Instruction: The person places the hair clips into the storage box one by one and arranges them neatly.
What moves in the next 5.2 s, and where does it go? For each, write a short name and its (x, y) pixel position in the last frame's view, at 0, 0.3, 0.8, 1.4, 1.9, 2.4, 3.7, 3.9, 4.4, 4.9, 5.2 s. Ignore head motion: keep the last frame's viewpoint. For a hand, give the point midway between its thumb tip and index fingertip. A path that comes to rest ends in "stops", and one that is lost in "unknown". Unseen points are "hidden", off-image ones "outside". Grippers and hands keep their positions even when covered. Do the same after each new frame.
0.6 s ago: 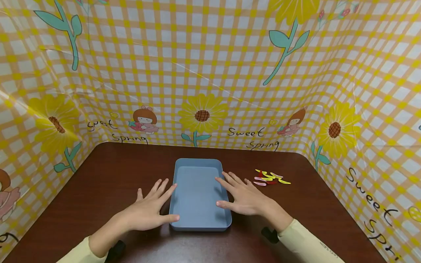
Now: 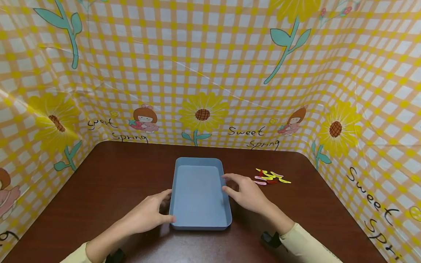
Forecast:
blue rectangular storage box: (201, 194) (200, 194) (201, 193) (203, 190) stops
left hand: (187, 201) (189, 209) (189, 210) (190, 206) (191, 204) stops
right hand: (233, 182) (235, 179) (242, 176) (255, 170) (263, 166) (269, 167) (273, 182) stops

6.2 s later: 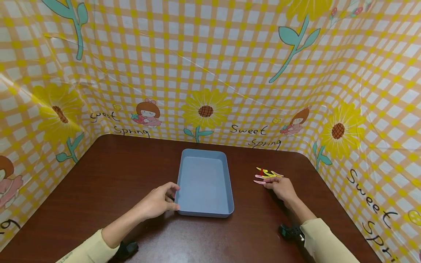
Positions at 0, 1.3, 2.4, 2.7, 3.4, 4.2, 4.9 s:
pink hair clip: (260, 182) (249, 168) (226, 155) (220, 154) (206, 153) (194, 157) (191, 159)
right hand: (274, 183) (263, 168) (241, 157) (235, 156) (222, 154) (210, 158) (206, 160)

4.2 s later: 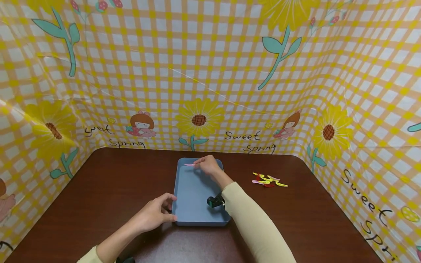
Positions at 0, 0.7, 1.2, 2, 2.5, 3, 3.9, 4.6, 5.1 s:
right hand: (206, 165) (202, 168) (202, 167) (202, 168) (202, 168) (203, 169) (213, 165) (228, 166) (242, 166)

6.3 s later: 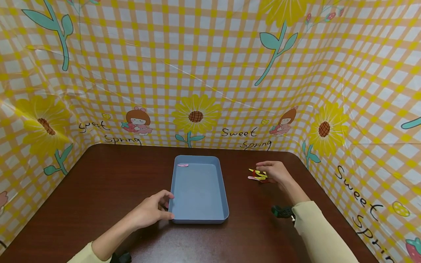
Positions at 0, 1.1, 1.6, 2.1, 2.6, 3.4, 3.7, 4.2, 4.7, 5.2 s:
right hand: (267, 166) (284, 175) (284, 179) (283, 179) (284, 178) (284, 180) (288, 179) (290, 182) stops

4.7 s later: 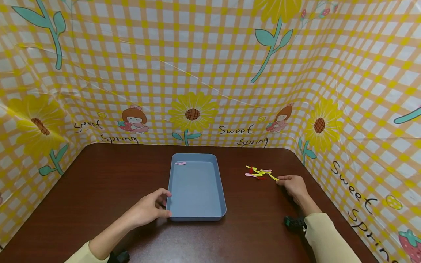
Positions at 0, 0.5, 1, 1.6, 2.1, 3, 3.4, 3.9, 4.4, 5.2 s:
yellow hair clip: (274, 178) (274, 179) (274, 178) (266, 171) (254, 166) (235, 156) (227, 154) (216, 152) (206, 153) (192, 157)
right hand: (287, 179) (287, 179) (287, 178) (280, 172) (268, 167) (248, 157) (240, 154) (230, 152) (220, 153) (207, 156)

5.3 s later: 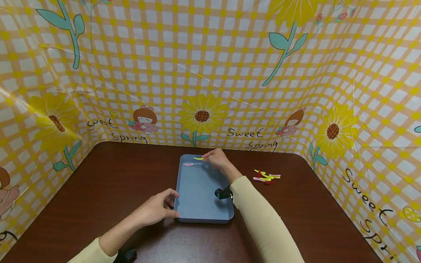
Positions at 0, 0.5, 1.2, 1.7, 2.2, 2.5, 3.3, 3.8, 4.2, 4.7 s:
yellow hair clip: (198, 159) (193, 162) (188, 165) stops
right hand: (214, 159) (208, 162) (203, 165) (202, 166) (203, 167) (202, 167) (206, 165) (214, 163) (221, 160) (230, 159)

